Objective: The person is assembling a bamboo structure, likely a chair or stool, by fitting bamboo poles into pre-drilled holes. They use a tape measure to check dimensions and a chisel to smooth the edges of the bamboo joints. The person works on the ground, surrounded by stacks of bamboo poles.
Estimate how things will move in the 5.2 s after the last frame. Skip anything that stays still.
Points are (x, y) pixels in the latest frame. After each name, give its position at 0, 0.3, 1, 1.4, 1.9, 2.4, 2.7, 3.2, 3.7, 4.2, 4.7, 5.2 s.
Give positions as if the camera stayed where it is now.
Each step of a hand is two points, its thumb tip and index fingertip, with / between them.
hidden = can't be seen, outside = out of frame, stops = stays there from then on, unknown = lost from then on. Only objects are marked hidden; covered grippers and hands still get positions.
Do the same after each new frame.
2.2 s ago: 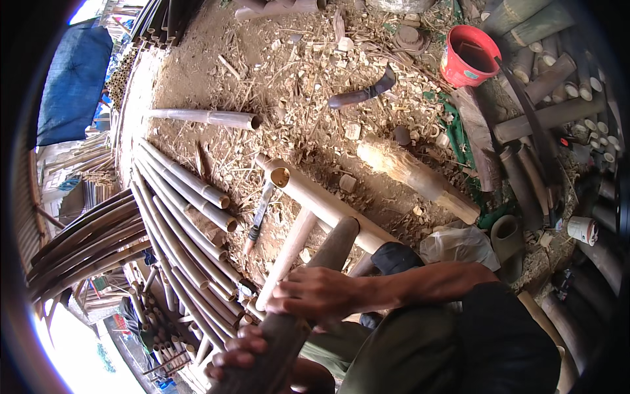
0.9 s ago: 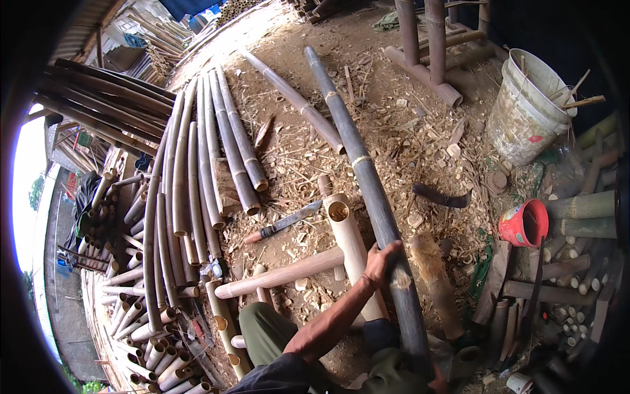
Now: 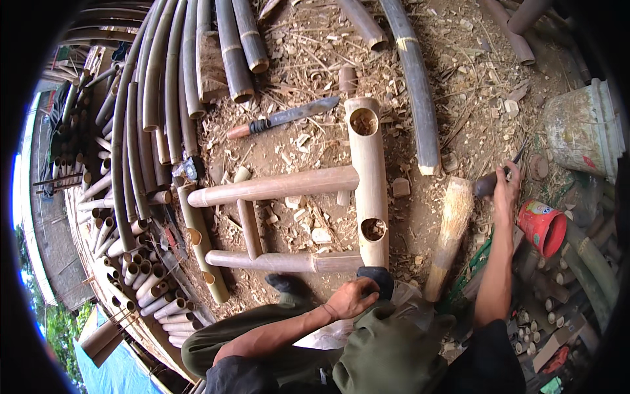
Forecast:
curved carving knife with dark handle: (500, 175) (472, 233) (400, 246) (378, 259) (393, 255) (389, 260) (401, 247) (385, 259) (374, 261) (397, 230) (399, 230) (395, 197)
left hand: (377, 296)/(376, 289) (416, 289)/(421, 279) (401, 245)/(410, 250) (381, 265)/(377, 271) (394, 244)/(407, 258) (390, 253)/(401, 255) (398, 237)/(420, 239) (384, 249)/(389, 274) (374, 267)/(371, 262) (389, 221)/(403, 239) (398, 223)/(403, 237) (366, 217)/(387, 222)
right hand: (501, 166)/(508, 162) (460, 258)/(462, 229) (416, 257)/(412, 249) (375, 277)/(381, 264) (406, 275)/(403, 254) (402, 278)/(401, 262) (416, 262)/(415, 244) (389, 275)/(391, 266) (365, 273)/(374, 259) (410, 237)/(406, 227) (406, 239)/(407, 228) (393, 220)/(394, 216)

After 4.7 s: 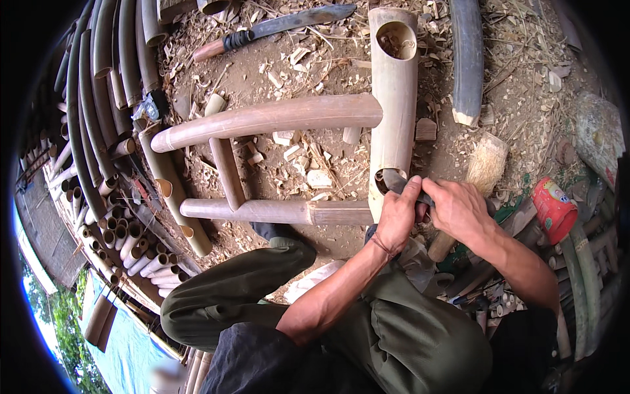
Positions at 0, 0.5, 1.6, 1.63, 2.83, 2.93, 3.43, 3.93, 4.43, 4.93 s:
curved carving knife with dark handle: (423, 194) (423, 151) (363, 187) (367, 188) (361, 225) (351, 220) (360, 229) (373, 231) (350, 212) (384, 137)
left hand: (417, 180)/(421, 197) (380, 169)/(407, 179) (334, 194)/(329, 182) (340, 191)/(336, 183) (336, 230)/(339, 220) (319, 225)/(323, 217) (335, 237)/(340, 224) (361, 258)/(359, 242) (346, 231)/(336, 223) (390, 161)/(383, 161)
right hand: (428, 203)/(431, 190) (412, 176)/(414, 170) (391, 178)/(376, 179) (395, 179)/(381, 178) (384, 219)/(372, 213) (371, 213)/(355, 207) (380, 224)/(368, 219) (378, 217)/(376, 224) (352, 206)/(349, 206) (410, 177)/(398, 171)

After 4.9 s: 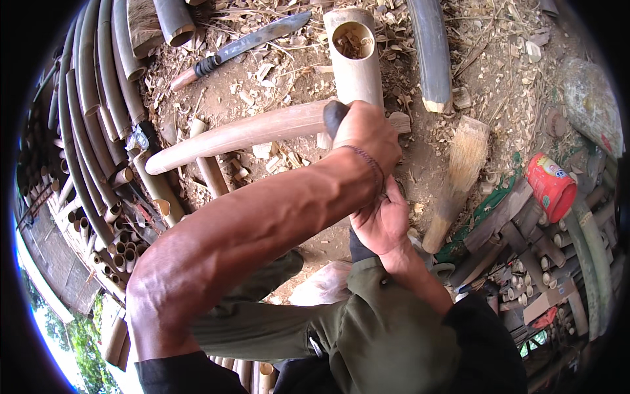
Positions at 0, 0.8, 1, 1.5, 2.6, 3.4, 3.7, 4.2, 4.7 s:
long dark bamboo pole: (431, 47) (431, 47) (431, 47) (431, 47) (444, 27) hidden hidden outside (448, 390)
curved carving knife with dark handle: (349, 138) (405, 202) (401, 204) (479, 155) (514, 136) stops
left hand: (359, 161)/(353, 161) (400, 192)/(413, 202) (393, 198)/(406, 210) (363, 194)/(346, 169) (465, 116)/(457, 120) unknown
right hand: (386, 172)/(370, 168) (422, 214)/(418, 202) (413, 223)/(413, 208) (460, 175)/(472, 157) (399, 306)/(419, 289) (371, 205)/(374, 171) (400, 190)/(410, 148) unknown

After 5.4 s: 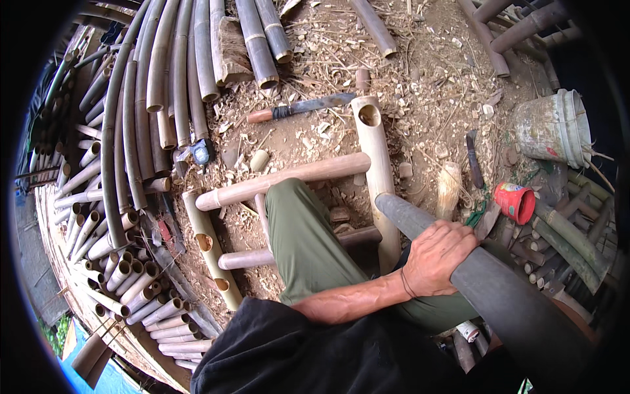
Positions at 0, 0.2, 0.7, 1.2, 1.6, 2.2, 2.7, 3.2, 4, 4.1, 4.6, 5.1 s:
long dark bamboo pole: (497, 295) (508, 296) (514, 288) (493, 286) (467, 262) (467, 262) (467, 262) (467, 262) (477, 277) (472, 279) (462, 288) (465, 280)
curved carving knife with dark handle: (474, 161) (474, 161) (474, 161) (474, 161) (477, 166) (376, 245) (363, 234) (403, 257) hidden hidden hidden hidden
left hand: (472, 281)/(481, 242) (464, 278)/(478, 237) (464, 275)/(484, 233) (459, 278)/(463, 210) (407, 249)/(377, 211) (377, 231)/(384, 230) (371, 205)/(373, 210) (398, 232)/(398, 235) (455, 257)/(460, 217) (455, 260)/(461, 221) (457, 266)/(467, 230) (468, 267)/(473, 232)
right hand: (532, 317)/(551, 277) (537, 320)/(556, 277) (551, 339)/(573, 287) (486, 163)/(496, 154) (481, 176)/(488, 162) (384, 267)/(388, 248) (356, 239)/(359, 234) (397, 263)/(403, 257) (477, 326)/(537, 234) (482, 329)/(531, 250) (493, 336)/(525, 280) (521, 316)/(529, 291)

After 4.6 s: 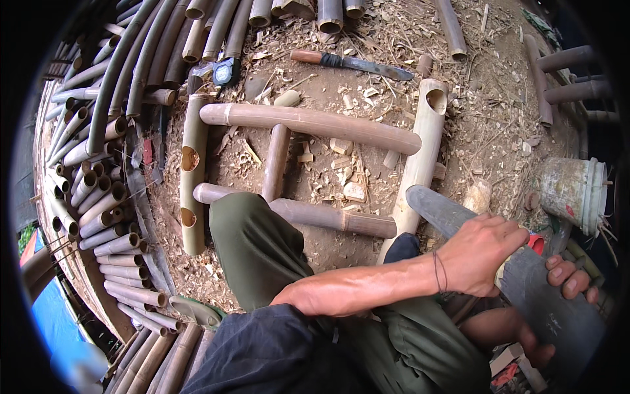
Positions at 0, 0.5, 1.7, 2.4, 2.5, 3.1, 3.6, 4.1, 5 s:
long dark bamboo pole: (537, 295) (539, 285) (580, 155) (491, 63) (499, 49) (482, 33) stops
bamboo frame with holes: (293, 153) (293, 153) (293, 153) (293, 153) (293, 153) (297, 144) (294, 142) (285, 183) (296, 173)
blue tape measure with green tape: (224, 72) (224, 72) (224, 72) (224, 72) (224, 72) (224, 72) (224, 72) (223, 69) (372, 230)
left hand: (494, 280)/(521, 240) (506, 284)/(528, 242) (531, 271)/(529, 232) (476, 189)/(470, 169) (466, 185)/(463, 167) (300, 162)/(277, 158) (291, 167)/(273, 165) (240, 100)/(230, 79) (373, 242)/(350, 199)
right hand: (541, 360)/(586, 296) (562, 342)/(582, 311) (410, 296)/(436, 277) (470, 182)/(485, 179) (500, 149)/(518, 148) (403, 266)/(414, 257) (405, 264)/(418, 252) (395, 267)/(412, 244) (343, 259)/(361, 199)

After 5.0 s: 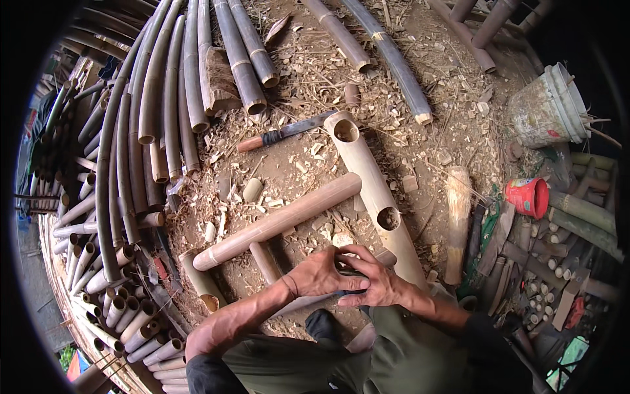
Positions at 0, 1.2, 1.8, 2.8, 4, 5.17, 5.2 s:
blue tape measure with green tape: (349, 278) (426, 282) (423, 278) (422, 279) (420, 278) (430, 302) (430, 302)
left hand: (362, 284)/(336, 254) (360, 142)/(348, 137) (364, 151)/(353, 143) (364, 150)/(344, 129) (364, 151)/(343, 131) (368, 164)/(356, 128) (371, 167)/(361, 130)
right hand: (343, 308)/(339, 253) (421, 290)/(425, 274) (423, 286)/(425, 272) (423, 286)/(426, 271) (422, 286)/(426, 272) (428, 314)/(426, 296) (429, 316)/(425, 298)

